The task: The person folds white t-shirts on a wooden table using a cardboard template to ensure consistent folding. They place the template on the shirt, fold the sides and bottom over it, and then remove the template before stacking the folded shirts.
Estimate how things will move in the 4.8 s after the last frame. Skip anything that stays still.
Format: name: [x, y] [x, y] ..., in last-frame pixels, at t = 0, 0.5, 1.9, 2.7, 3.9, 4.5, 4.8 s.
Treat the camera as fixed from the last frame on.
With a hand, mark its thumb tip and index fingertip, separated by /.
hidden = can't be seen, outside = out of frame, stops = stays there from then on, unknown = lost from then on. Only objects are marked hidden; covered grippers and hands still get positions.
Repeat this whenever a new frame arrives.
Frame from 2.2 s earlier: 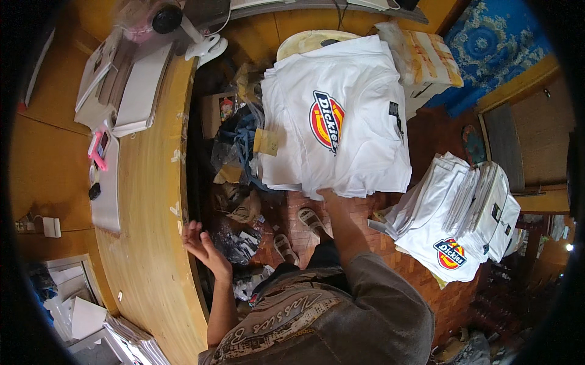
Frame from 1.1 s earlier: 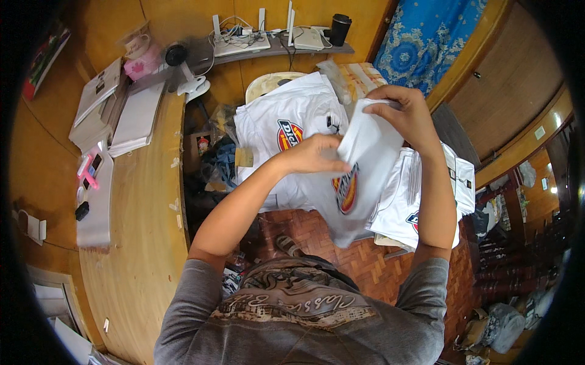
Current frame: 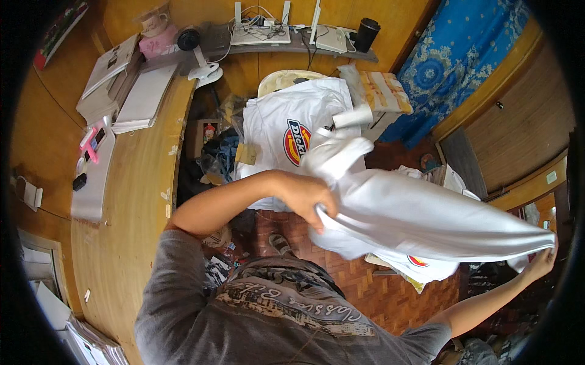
white Dickies tank top: [411, 214] [396, 230] [383, 272] [325, 210] [39, 246] [126, 279] [136, 282]
left hand: [317, 233]/[319, 218] [282, 161]/[282, 153] [326, 258]/[337, 255] [279, 217]/[288, 213] unknown
right hand: [551, 242]/[555, 236] [534, 220]/[538, 210] [449, 256]/[447, 245] [377, 211]/[371, 191] unknown

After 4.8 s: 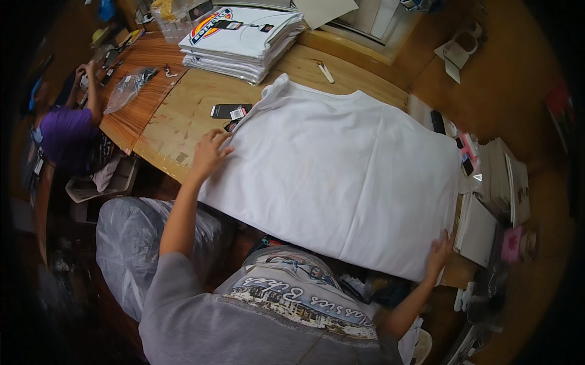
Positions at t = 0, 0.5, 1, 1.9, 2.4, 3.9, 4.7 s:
white Dickies tank top: [329, 178] [330, 183] [329, 191] [323, 196] [321, 195] [312, 193] [335, 191]
left hand: [230, 148]/[230, 134] [228, 99]/[226, 93] [236, 88]/[229, 86] [335, 117]/[330, 108] [350, 102]/[342, 98] [244, 84]/[237, 72] [191, 169]/[177, 173]
right hand: [439, 243]/[445, 232] [441, 259]/[450, 264] [442, 271]/[445, 271] [453, 167]/[459, 166] [448, 164]/[454, 169] [462, 165]/[466, 163] [447, 239]/[449, 240]

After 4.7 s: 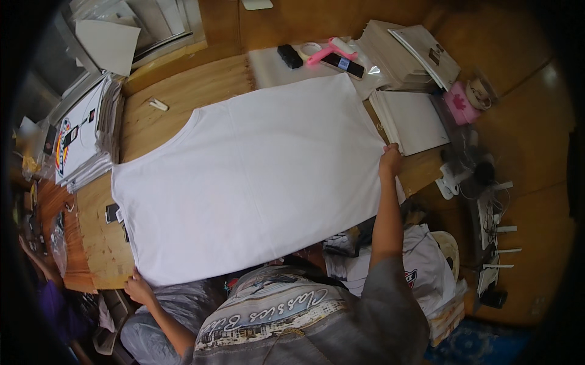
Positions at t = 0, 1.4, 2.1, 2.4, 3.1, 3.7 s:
cardboard folding template: [427, 55] [427, 55] [427, 55] [429, 54] [408, 12] [273, 123]
left hand: [135, 268]/[131, 278] [184, 179]/[178, 159] [179, 172]/[170, 156] [242, 194]/[233, 176] [238, 195]/[231, 178] [223, 189]/[216, 172]
right hand: [385, 148]/[388, 148] [347, 103]/[352, 93] [386, 78]/[385, 73] [414, 68]/[418, 65] [426, 10]/[425, 8] [330, 102]/[334, 97]

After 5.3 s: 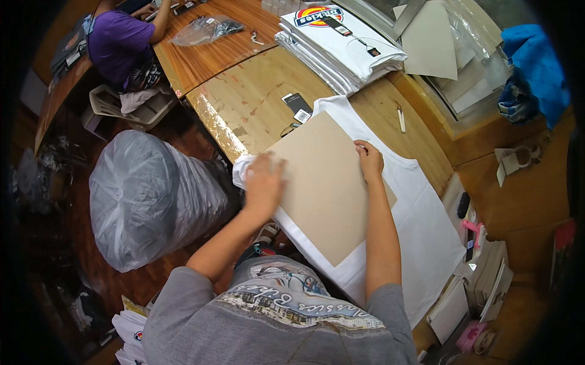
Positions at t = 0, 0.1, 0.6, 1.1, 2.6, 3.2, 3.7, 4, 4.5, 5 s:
white Dickies tank top: [402, 219] [402, 219] [402, 219] [380, 224] [411, 272] [411, 275] [428, 283] [416, 271] [411, 245] [389, 247]
cardboard folding template: [324, 187] [320, 188] [323, 185] [327, 183] [344, 211] [351, 218] [351, 220] [352, 218] [345, 206] [345, 206]
left hand: [285, 185]/[285, 161] [326, 198]/[330, 173] [348, 190]/[350, 167] [347, 190]/[350, 172] [349, 215]/[359, 215] [348, 218]/[359, 221] [348, 219]/[358, 221] [349, 221]/[360, 222] [336, 160]/[351, 157] [274, 100]/[279, 94]
right hand: [359, 147]/[357, 143] [359, 147]/[357, 143] [357, 147]/[356, 142] [407, 157]/[408, 149] [403, 305]/[410, 299] [437, 291]/[437, 289] [430, 284]/[443, 279] [428, 272]/[439, 271] [337, 243]/[353, 223] [374, 266]/[388, 255]

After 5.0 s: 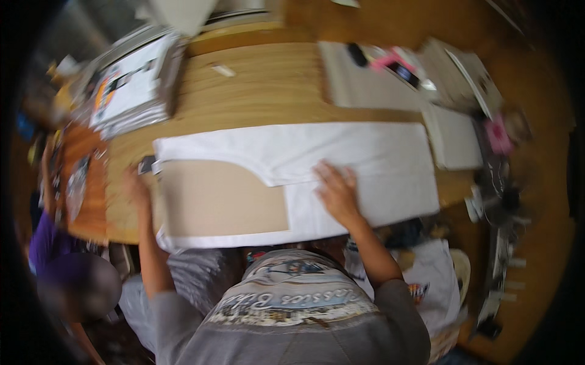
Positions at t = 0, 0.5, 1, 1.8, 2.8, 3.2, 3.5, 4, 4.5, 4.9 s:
white Dickies tank top: [297, 182] [306, 182] [315, 190] [324, 178] [331, 172] [310, 176] [294, 178] [279, 185] [280, 177] [287, 181]
left hand: [140, 177]/[139, 169] [239, 256]/[243, 251] [257, 263]/[267, 254] [275, 188]/[271, 173] [274, 167]/[271, 159] [272, 163]/[269, 154] [265, 176]/[261, 162] [165, 230]/[162, 226] [165, 222]/[154, 225] [149, 211]/[148, 213]
right hand: [331, 192]/[331, 172] [412, 222]/[415, 214] [442, 231]/[446, 219] [436, 163]/[440, 162] [422, 176]/[431, 161] [370, 166]/[378, 149] [278, 196]/[277, 169] [282, 194]/[279, 169] unknown

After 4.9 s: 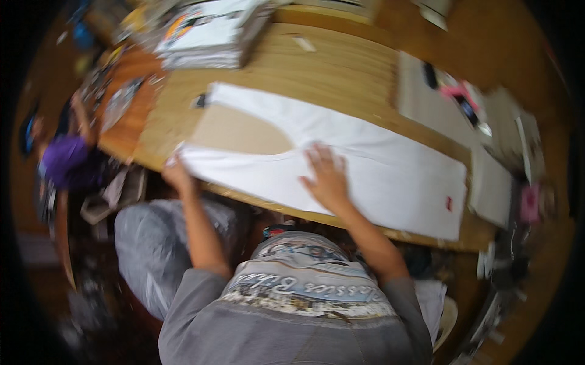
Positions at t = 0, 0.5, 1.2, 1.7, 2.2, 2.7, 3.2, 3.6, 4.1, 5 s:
white Dickies tank top: [324, 164] [343, 170] [352, 171] [347, 168] [337, 166] [327, 165] [311, 163] [268, 139] [252, 150] [254, 130]
left hand: [180, 151]/[178, 153] [244, 143]/[231, 129] [419, 173]/[404, 154] [405, 189]/[410, 163] [421, 223]/[427, 194] [409, 242]/[420, 233] [441, 215]/[443, 200] [209, 159]/[207, 152] [193, 168]/[198, 171] [178, 125]/[170, 123]
right hand: [303, 178]/[310, 151] [446, 227]/[456, 230] [400, 224]/[400, 209] [421, 232]/[420, 221] [428, 154]/[419, 135] [413, 159]/[408, 146] [444, 159]/[443, 154] [269, 60]/[269, 54] [227, 90]/[230, 86] [254, 61]/[258, 54]

